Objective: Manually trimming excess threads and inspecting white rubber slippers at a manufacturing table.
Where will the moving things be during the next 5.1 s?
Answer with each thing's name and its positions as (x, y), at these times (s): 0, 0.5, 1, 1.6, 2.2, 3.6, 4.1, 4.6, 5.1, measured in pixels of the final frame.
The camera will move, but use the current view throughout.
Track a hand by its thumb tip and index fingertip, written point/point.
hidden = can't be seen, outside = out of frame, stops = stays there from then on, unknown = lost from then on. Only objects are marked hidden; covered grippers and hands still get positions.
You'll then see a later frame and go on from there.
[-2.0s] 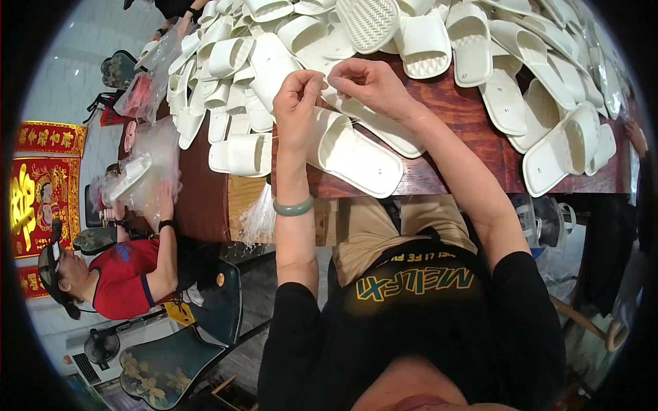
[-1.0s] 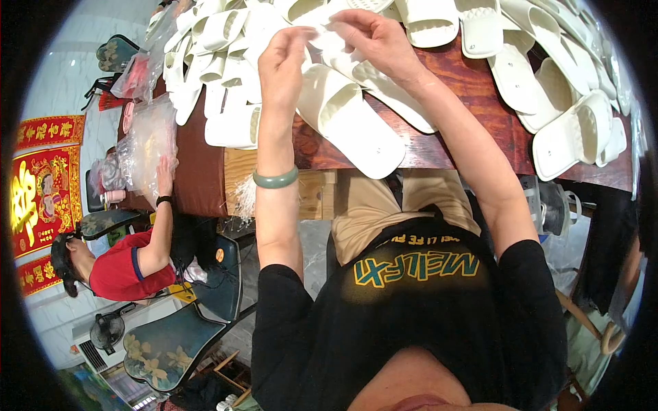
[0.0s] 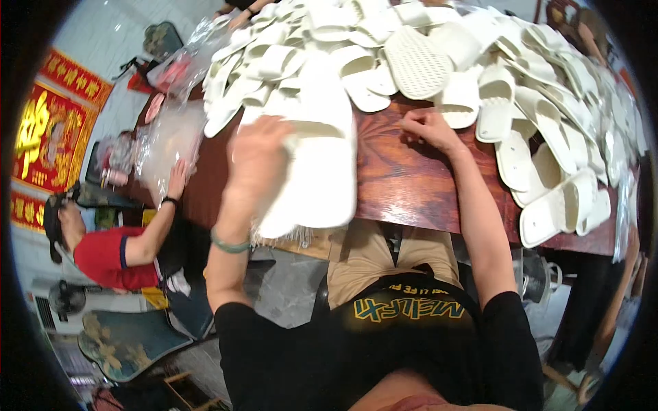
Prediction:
white rubber slipper: (276, 180) (223, 152) (206, 159) (177, 173) stops
white rubber slipper: (324, 154) hidden hidden (196, 133) stops
white rubber slipper: (416, 64) (416, 63) (423, 68) (389, 64) (377, 170) (484, 192) (402, 180) (383, 164) (397, 157)
white rubber slipper: (458, 43) (458, 43) (458, 43) (477, 21) (503, 107) (410, 180) (415, 132) (455, 208) (423, 172)
left hand: (274, 141)/(290, 132) (238, 143)/(235, 129) (397, 81)/(403, 49) (370, 78)/(367, 66) (343, 180)/(350, 166) (359, 158)/(382, 146) (359, 158)/(363, 144) (350, 153)/(352, 138) (382, 197)/(377, 145)
right hand: (402, 122)/(407, 134) (418, 92)/(439, 75) (436, 70)/(437, 50) (460, 51)/(476, 38) (457, 167)/(467, 161) (422, 217)/(423, 200) (448, 129)/(438, 122) (477, 202)/(468, 189) (453, 189)/(450, 177)

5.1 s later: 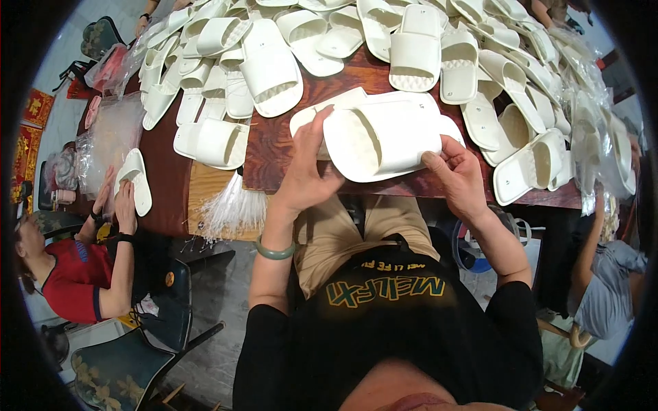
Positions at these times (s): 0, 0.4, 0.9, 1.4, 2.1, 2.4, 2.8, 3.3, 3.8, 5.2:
white rubber slipper: (324, 111) (324, 111) (324, 111) (324, 111) (371, 132) (372, 130) (362, 133) (351, 137) stops
white rubber slipper: (389, 136) (393, 181) (413, 222) (453, 163) (486, 118) (482, 122) (391, 140) (403, 107) (330, 96) (335, 79)
left hand: (345, 167)/(334, 110) (349, 181)/(333, 163) (379, 161)/(393, 151) (410, 180)/(397, 156) (389, 165)/(383, 119) (379, 166)/(380, 114) (379, 174)/(358, 119) (327, 74)/(309, 61) (281, 118)/(281, 112) (177, 229)/(189, 226)
right hand: (425, 151)/(419, 138) (440, 197)/(430, 161) (456, 228)/(445, 209) (469, 182)/(469, 175) (498, 130)/(497, 102) (507, 140)/(499, 112) (452, 176)/(427, 131) (443, 75)/(421, 89) (405, 99)/(412, 81) (398, 162)/(397, 157)

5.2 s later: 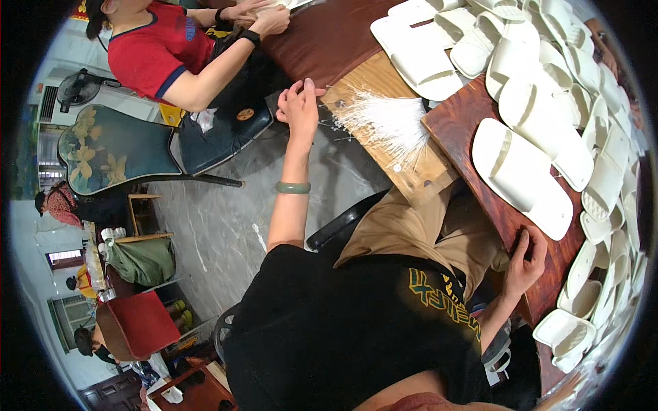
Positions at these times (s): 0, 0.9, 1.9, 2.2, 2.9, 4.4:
thin plastic loop tie: (321, 90) (314, 89) (488, 289) (508, 249) (529, 353) (516, 257)
left hand: (313, 84)/(321, 92) (306, 80)/(307, 87) (485, 302)/(498, 283) (421, 122)/(422, 96) (395, 121)/(379, 87) (514, 255)/(517, 248)
right hand: (527, 233)/(530, 229) (525, 232)/(527, 228) (469, 288)/(471, 271) (516, 254)/(514, 250) (544, 340)/(543, 342) (509, 270)/(516, 263)

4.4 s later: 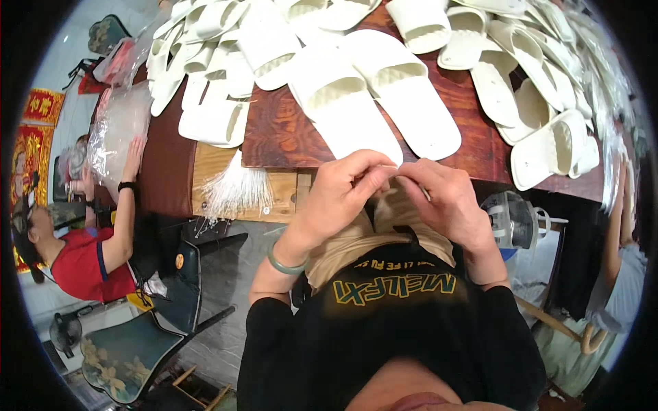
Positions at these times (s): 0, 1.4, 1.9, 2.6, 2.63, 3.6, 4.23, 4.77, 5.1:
thin plastic loop tie: (397, 170) (311, 51) (312, 53) (330, 35) (334, 35) (348, 32) (345, 23) stops
left hand: (387, 174)/(388, 164) (315, 42)/(300, 60) (315, 56)/(303, 56) (320, 25)/(319, 25) (328, 25)/(328, 26) (346, 22)/(352, 24) (327, 11)/(334, 13) (327, 19)/(332, 21) (331, 20)/(336, 22)
right hand: (408, 185)/(404, 173) (353, 91)/(357, 94) (351, 93)/(355, 93) (420, 163)/(416, 141) (414, 167)/(409, 144) (396, 81)/(395, 72) (357, 24)/(354, 20) stops

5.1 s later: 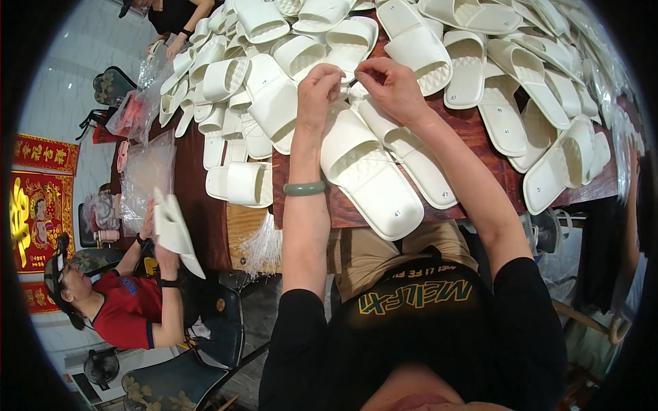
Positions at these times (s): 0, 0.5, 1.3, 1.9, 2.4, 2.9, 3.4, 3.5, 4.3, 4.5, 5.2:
white rubber slipper: (368, 171) (368, 171) (368, 171) (368, 171) (368, 171) (368, 171) (360, 170) (365, 167) (202, 170) (207, 170) (198, 191)
white rubber slipper: (409, 152) (409, 152) (409, 152) (409, 152) (409, 152) (409, 152) (409, 152) (412, 142) (215, 180) (222, 177) (215, 187)
thin plastic loop tie: (349, 78) (351, 76) (352, 77) (365, 72) (361, 74) hidden hidden hidden hidden hidden hidden
left hand: (337, 75)/(342, 76) (343, 71)/(347, 68) (341, 71)/(346, 68) (359, 71)/(362, 70) (354, 73)/(356, 74) (298, 66)/(301, 61) (391, 165)/(357, 170) (399, 132)/(371, 149) (197, 167)/(202, 184) (208, 173)/(208, 181) (361, 85)/(353, 88)
right hand: (359, 75)/(359, 69) (362, 74)/(364, 68) (362, 74)/(364, 67) (371, 72)/(370, 68) (368, 73)/(367, 69) (390, 46)/(387, 46) (387, 55)/(380, 61) (396, 55)/(388, 62) (359, 109)/(357, 102) (363, 112)/(362, 106) (429, 55)/(433, 31)

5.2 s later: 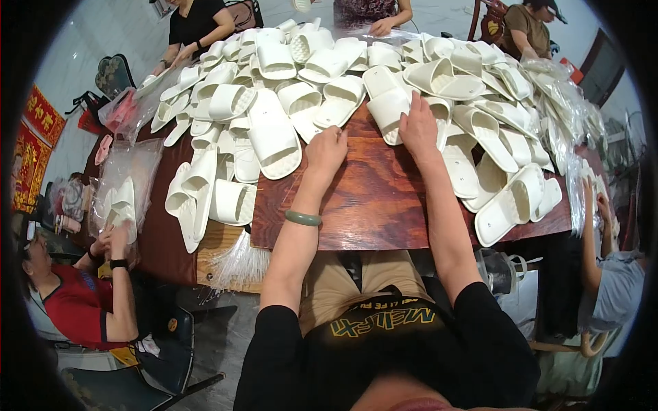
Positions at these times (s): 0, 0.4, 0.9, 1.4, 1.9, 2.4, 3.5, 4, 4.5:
white rubber slipper: (389, 103) (384, 98) (391, 193) (355, 160) (326, 201) (350, 191) stops
white rubber slipper: hidden (406, 87) (372, 149) (395, 194) (390, 209) (395, 185) (391, 178) stops
left hand: (346, 132)/(338, 133) (346, 130)/(342, 124) (350, 123)/(341, 119) (343, 154)/(351, 146) (320, 188)/(325, 190) (329, 190)/(320, 201) (335, 132)/(332, 139) (324, 135)/(320, 149) (323, 138)/(315, 150)
right hand: (405, 113)/(413, 94) (401, 113)/(404, 91) (444, 188)/(420, 170) (423, 139)/(415, 131) (415, 216)/(418, 215) (418, 183)/(405, 176) (408, 235)/(409, 233) (390, 217)/(392, 216) (367, 190)/(369, 189)

